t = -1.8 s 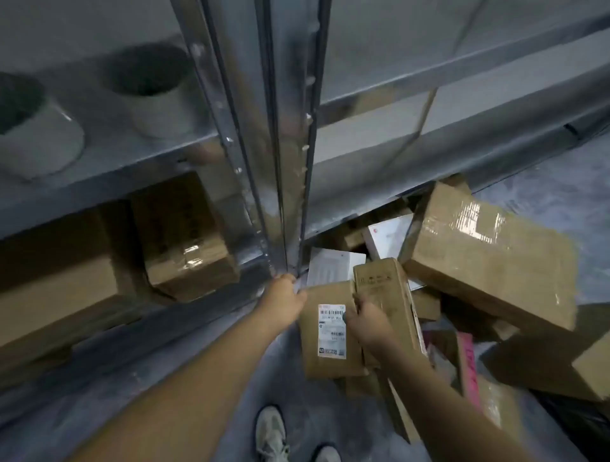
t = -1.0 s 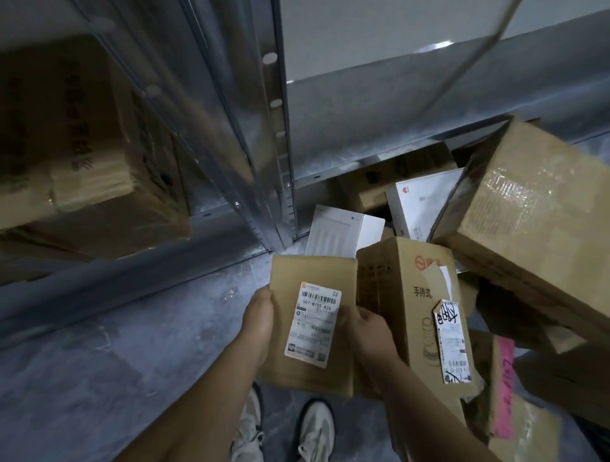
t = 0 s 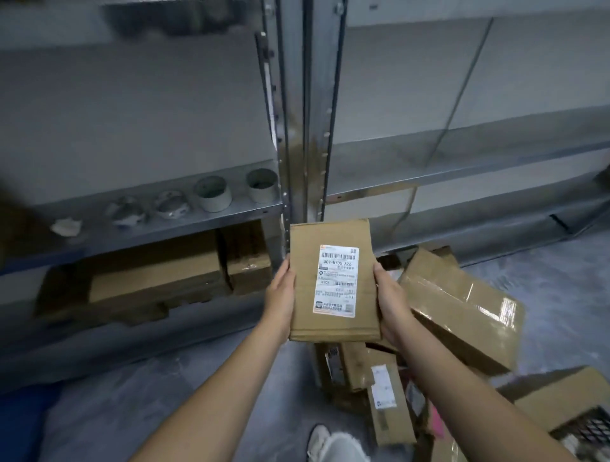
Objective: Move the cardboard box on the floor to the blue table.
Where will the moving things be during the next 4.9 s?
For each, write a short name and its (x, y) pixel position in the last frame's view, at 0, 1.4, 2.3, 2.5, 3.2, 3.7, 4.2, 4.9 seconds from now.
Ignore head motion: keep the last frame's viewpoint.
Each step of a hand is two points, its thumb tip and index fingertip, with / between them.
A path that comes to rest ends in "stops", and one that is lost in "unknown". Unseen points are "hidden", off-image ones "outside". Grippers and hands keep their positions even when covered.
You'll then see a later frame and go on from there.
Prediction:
small cardboard box with white shipping label: (334, 281) outside outside outside outside outside outside outside
left hand: (294, 265)/(295, 252) outside unknown
right hand: (371, 259)/(355, 273) outside outside outside outside outside outside outside

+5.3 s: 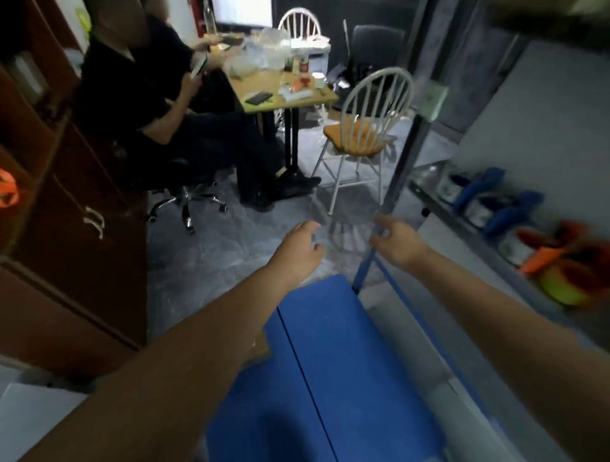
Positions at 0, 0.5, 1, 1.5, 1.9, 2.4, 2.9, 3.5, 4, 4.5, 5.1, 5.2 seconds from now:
left hand: (320, 242)/(317, 222) (545, 294)/(540, 244) unknown
right hand: (368, 237)/(374, 221) (590, 324)/(597, 286) unknown

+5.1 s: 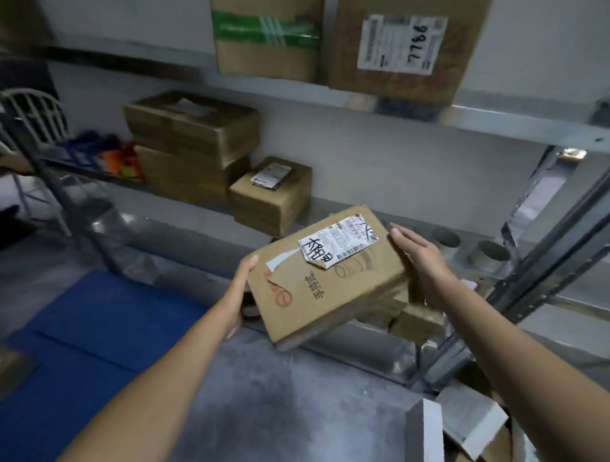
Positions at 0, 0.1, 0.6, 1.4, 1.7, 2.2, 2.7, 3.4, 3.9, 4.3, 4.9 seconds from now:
cardboard box with red logo and torn, handwritten label: (327, 274) (295, 265) (239, 259) (79, 293) (63, 290) (35, 295) (67, 299) (101, 329) (93, 342) (88, 356) (88, 356)
left hand: (255, 253)/(274, 265) (227, 255)/(250, 267) (166, 281)/(185, 287) outside outside outside outside (11, 334)/(7, 325) (24, 334)/(21, 329) outside outside
right hand: (389, 230)/(385, 228) (358, 222)/(372, 215) (252, 243)/(274, 242) (29, 256)/(51, 259) outside outside outside (46, 305)/(38, 301) (46, 317)/(40, 313) (21, 301)/(14, 299) outside

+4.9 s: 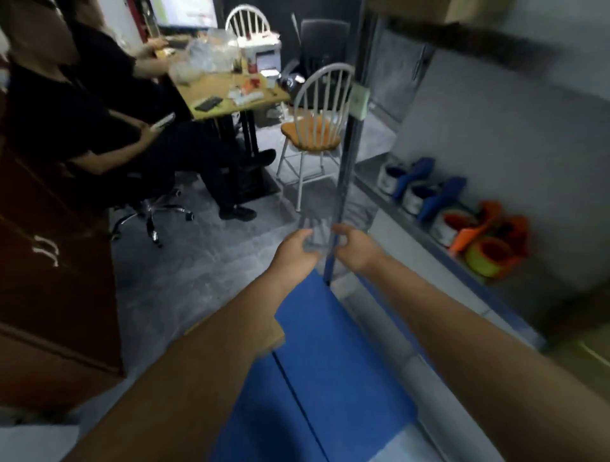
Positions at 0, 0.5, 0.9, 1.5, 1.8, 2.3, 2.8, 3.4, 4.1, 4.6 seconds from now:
left hand: (315, 252)/(311, 229) (375, 309)/(382, 268) outside unknown
right hand: (335, 249)/(334, 227) (406, 322)/(429, 289) outside unknown

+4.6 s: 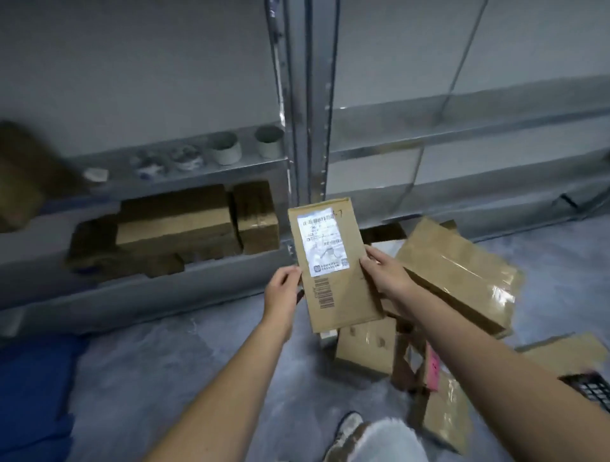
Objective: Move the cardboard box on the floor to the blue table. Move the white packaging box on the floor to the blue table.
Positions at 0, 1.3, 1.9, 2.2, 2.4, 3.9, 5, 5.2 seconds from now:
narrow cardboard box with label and printed barcode: (335, 264) outside outside outside outside outside stops
left hand: (298, 272)/(305, 273) outside outside outside outside outside outside outside
right hand: (362, 251)/(358, 241) outside outside outside outside outside outside outside

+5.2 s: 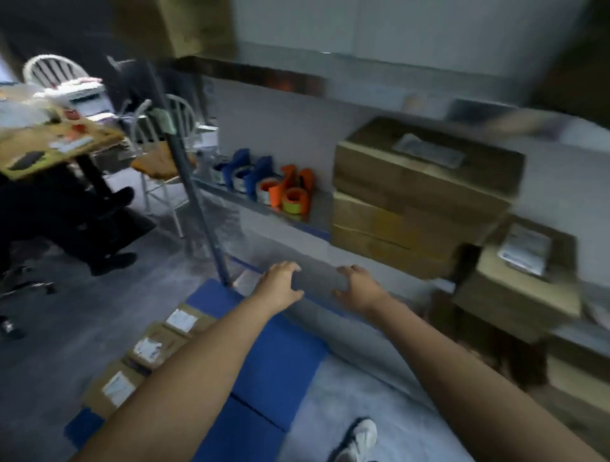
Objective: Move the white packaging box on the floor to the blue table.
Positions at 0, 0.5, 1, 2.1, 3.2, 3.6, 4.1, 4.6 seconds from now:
left hand: (303, 291)/(299, 269) outside outside outside outside outside outside outside
right hand: (332, 289)/(338, 270) outside unknown

